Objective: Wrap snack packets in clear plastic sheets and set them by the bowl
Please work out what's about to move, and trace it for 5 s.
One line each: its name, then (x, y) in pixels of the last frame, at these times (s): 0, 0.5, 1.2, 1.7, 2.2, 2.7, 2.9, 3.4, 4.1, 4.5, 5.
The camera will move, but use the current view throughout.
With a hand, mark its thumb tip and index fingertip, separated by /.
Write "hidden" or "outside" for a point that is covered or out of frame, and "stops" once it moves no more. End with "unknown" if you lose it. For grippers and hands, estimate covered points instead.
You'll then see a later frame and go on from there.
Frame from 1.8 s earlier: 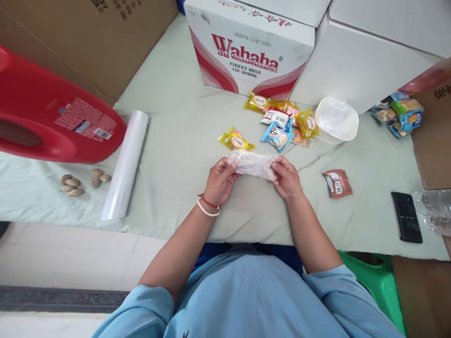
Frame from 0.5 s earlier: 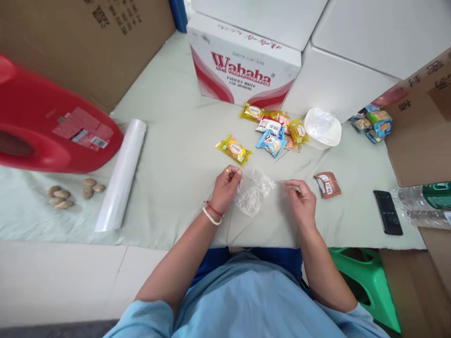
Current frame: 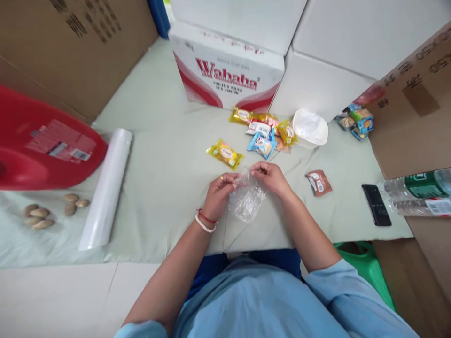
clear plastic sheet: (247, 197) (247, 196) (246, 198) (245, 194) (252, 184) (263, 190) (256, 191) (258, 188) (262, 196) (268, 198) (266, 196)
left hand: (238, 181)/(233, 182) (242, 174)/(240, 178) (241, 176)/(237, 181) (237, 171)/(234, 178) (227, 168)/(223, 174) (228, 165)/(224, 172) (230, 166)/(225, 172) (229, 165)/(222, 171) (234, 174)/(226, 178) (240, 185)/(228, 184) (230, 192)/(224, 193)
right hand: (251, 169)/(251, 167) (254, 173)/(252, 173) (247, 177)/(247, 170) (255, 177)/(256, 177) (291, 181)/(293, 182) (314, 183)/(314, 183) (277, 204)/(276, 202) (260, 208)/(258, 210) (277, 212)/(276, 208) (253, 214)/(247, 211) (252, 211)/(245, 211)

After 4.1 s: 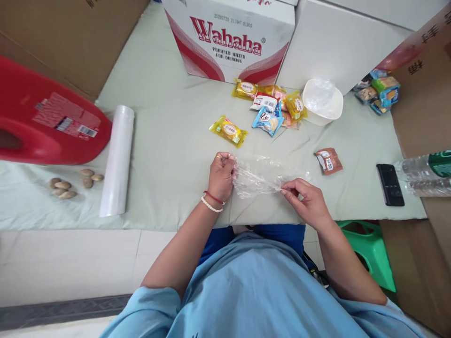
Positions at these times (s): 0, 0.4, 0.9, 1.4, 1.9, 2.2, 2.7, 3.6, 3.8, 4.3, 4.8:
clear plastic sheet: (266, 177) (272, 179) (270, 176) (270, 181) (253, 180) (248, 184) (262, 186) (265, 178) (261, 180) (258, 180) (260, 186)
left hand: (237, 154)/(229, 159) (244, 165)/(232, 165) (233, 171)/(228, 174) (253, 194)/(247, 194) (227, 192)/(220, 191) (205, 167)/(196, 167) (232, 164)/(240, 157) (220, 162)/(229, 169) (230, 160)/(230, 161) (213, 158)/(224, 154) (243, 178)/(247, 176)
right hand: (282, 192)/(281, 188) (257, 194)/(251, 191) (256, 190)/(249, 191) (249, 193)/(246, 185) (276, 155)/(281, 159) (281, 152)/(287, 153) (277, 149)/(284, 150) (234, 199)/(227, 189) (223, 213)/(215, 195) (215, 215)/(209, 200) (212, 212)/(206, 196)

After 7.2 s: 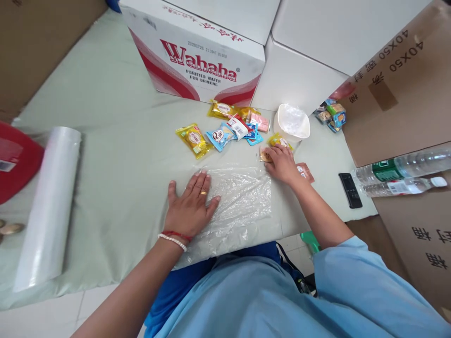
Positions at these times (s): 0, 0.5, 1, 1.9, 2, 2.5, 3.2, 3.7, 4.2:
pink snack packet: (266, 155) (275, 153) (274, 169) (236, 197) (232, 200) stops
pink snack packet: (259, 121) (259, 121) (259, 121) (259, 121) (259, 121) (259, 121) (263, 120) (237, 196) (235, 202)
right hand: (268, 164)/(265, 152) (283, 152)/(277, 155) (277, 178)/(275, 166) (241, 205)/(230, 192) (236, 209)/(226, 197) (242, 180)/(238, 173) (262, 122)/(265, 121) (239, 185)/(238, 184) (239, 204)/(234, 189)

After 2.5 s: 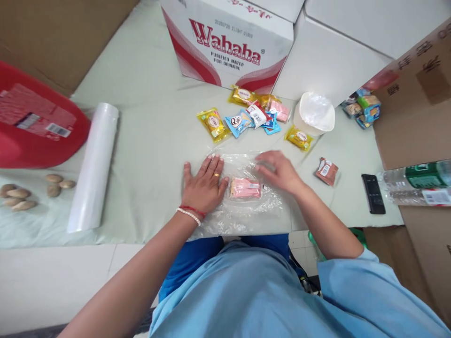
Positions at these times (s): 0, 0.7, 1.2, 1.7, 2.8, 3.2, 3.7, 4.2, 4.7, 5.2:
pink snack packet: (246, 188) (246, 188) (246, 188) (244, 189) (249, 187) (254, 185) (268, 181) (282, 178) (242, 190) (242, 189)
pink snack packet: (279, 110) (285, 108) (254, 175) (248, 182) (251, 183) (257, 181) (270, 176) (286, 174) (243, 186) (242, 185)
left hand: (227, 177)/(225, 158) (226, 177)/(225, 157) (226, 177)/(226, 159) (224, 176)/(225, 159) (225, 175)/(225, 158) (220, 187)/(219, 166) (214, 188)/(213, 166) stops
right hand: (256, 166)/(253, 160) (282, 110)/(286, 110) (253, 170)/(252, 170) (250, 190)/(247, 176) (255, 192)/(249, 176) (260, 192)/(255, 176) (270, 188)/(267, 171) (285, 187)/(278, 170) (247, 195)/(242, 180) (245, 196)/(241, 182)

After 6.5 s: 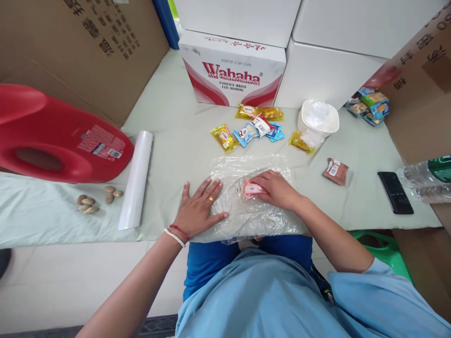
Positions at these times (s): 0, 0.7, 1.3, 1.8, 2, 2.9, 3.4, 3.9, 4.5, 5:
clear plastic sheet: (252, 197) (251, 198) (253, 195) (251, 182) (250, 179) (247, 183) (247, 190) (245, 190) (258, 188) (249, 188)
pink snack packet: (254, 188) (253, 187) (255, 187) (255, 187) (255, 187) (256, 188) (250, 189) (244, 190) (252, 187) (248, 187)
left hand: (227, 211)/(223, 183) (226, 212)/(219, 181) (219, 232)/(223, 232) (213, 177)/(210, 177) (189, 188)/(188, 179) (252, 185)/(252, 190) (201, 163)/(214, 172) (237, 187)/(228, 191) (253, 192)/(257, 189) (247, 195)/(251, 190)
right hand: (256, 194)/(248, 181) (256, 197)/(247, 181) (291, 230)/(284, 227) (284, 176)/(283, 179) (285, 171)/(282, 170) (259, 188)/(252, 185) (265, 199)/(247, 197) (256, 203)/(245, 196) (278, 188)/(279, 184) (251, 177)/(254, 182)

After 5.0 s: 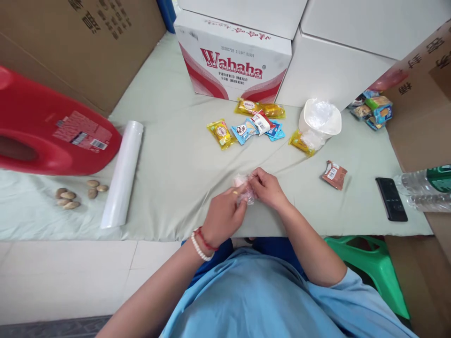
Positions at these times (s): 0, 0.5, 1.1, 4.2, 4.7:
clear plastic sheet: (244, 189) (243, 187) (243, 184) (355, 103) (355, 103)
pink snack packet: (244, 191) (243, 188) (244, 187) (354, 105) (354, 105)
pink snack packet: (244, 187) (243, 185) (243, 183) (357, 102) (357, 102)
crumpled clear plastic wad: (313, 140) (313, 140) (313, 140) (313, 140) (345, 130)
left hand: (242, 196)/(246, 190) (245, 189)/(237, 184) (245, 190)/(233, 171) unknown
right hand: (247, 177)/(250, 182) (252, 183)/(252, 187) (249, 188)/(249, 192) (386, 89)/(385, 95) (338, 140)/(341, 141)

